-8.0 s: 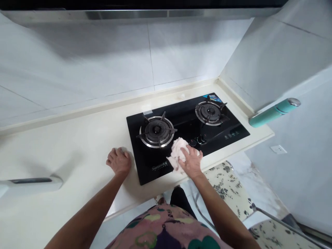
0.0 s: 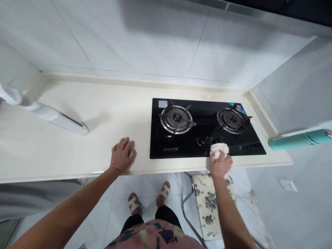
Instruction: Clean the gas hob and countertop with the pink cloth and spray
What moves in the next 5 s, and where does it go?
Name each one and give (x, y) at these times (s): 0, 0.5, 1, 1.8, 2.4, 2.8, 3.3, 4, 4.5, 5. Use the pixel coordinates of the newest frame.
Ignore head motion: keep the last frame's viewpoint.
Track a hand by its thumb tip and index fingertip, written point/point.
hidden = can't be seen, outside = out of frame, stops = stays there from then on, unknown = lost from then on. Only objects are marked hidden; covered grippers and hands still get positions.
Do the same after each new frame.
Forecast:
pink cloth: (218, 152) (214, 138) (211, 125) (205, 130) (205, 121) (195, 128) (190, 136) (223, 144) (207, 136) (215, 162)

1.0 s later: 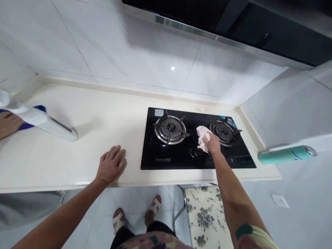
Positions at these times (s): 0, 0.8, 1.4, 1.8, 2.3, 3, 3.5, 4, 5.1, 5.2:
pink cloth: (204, 138) (199, 142) (199, 133) (189, 139) (184, 148) (215, 157) (200, 148) (208, 176) (170, 169) (147, 170)
right hand: (205, 136)/(209, 131) (204, 156)/(201, 140) (198, 142)/(201, 133) (189, 149)/(189, 141) (184, 158)/(181, 150) (218, 158)/(220, 150) (203, 149)/(206, 142) (215, 174)/(215, 165) (157, 175)/(164, 167) (134, 185)/(139, 172)

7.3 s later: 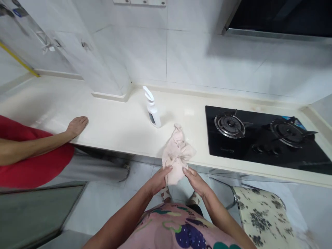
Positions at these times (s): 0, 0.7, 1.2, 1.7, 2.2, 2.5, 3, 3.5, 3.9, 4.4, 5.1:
pink cloth: (177, 156) (196, 171) (199, 118) (186, 146) (185, 131) (182, 131) (165, 147) (200, 114) (205, 107) (200, 130) (203, 149)
left hand: (172, 166)/(179, 165) (154, 162)/(156, 160) (167, 102)/(157, 101) (165, 162)/(161, 164) (162, 133)/(159, 130) (152, 146)/(149, 146) (149, 147)/(146, 146) (153, 139)/(151, 135) (152, 141)/(150, 136) (153, 140)/(150, 135) (144, 144)/(144, 137)
right hand: (185, 168)/(177, 169) (230, 162)/(226, 159) (242, 103)/(243, 105) (213, 163)/(217, 168) (212, 129)/(212, 125) (198, 129)/(199, 125) (158, 156)/(157, 145) (201, 119)/(201, 114) (199, 109)/(202, 106) (193, 133)/(195, 128) (196, 155)/(199, 146)

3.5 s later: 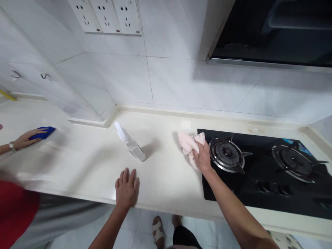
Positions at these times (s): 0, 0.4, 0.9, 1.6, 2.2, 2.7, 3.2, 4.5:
pink cloth: (191, 147) (198, 134) (193, 165) (197, 198) (193, 162) (190, 141) (166, 136) (151, 138)
left hand: (136, 179)/(134, 171) (135, 180)/(134, 172) (137, 179)/(134, 171) (125, 184)/(126, 174) (127, 187)/(124, 175) (122, 188)/(121, 176) (120, 185)/(121, 175) (120, 185)/(120, 174)
right hand: (193, 150)/(194, 142) (191, 134)/(195, 130) (185, 166)/(188, 159) (189, 200)/(192, 186) unknown

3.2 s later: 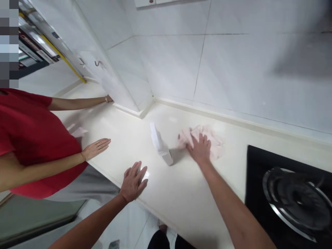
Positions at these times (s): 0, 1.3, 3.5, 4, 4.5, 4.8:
pink cloth: (201, 141) (183, 139) (207, 175) (167, 158) (136, 177) (192, 216)
white spray bottle: (162, 147) (162, 147) hidden hidden (118, 137) (121, 136)
right hand: (188, 144)/(193, 137) (174, 143)/(176, 135) (197, 179)/(202, 169) (154, 165)/(160, 154) (124, 194)/(128, 180) (177, 224)/(183, 214)

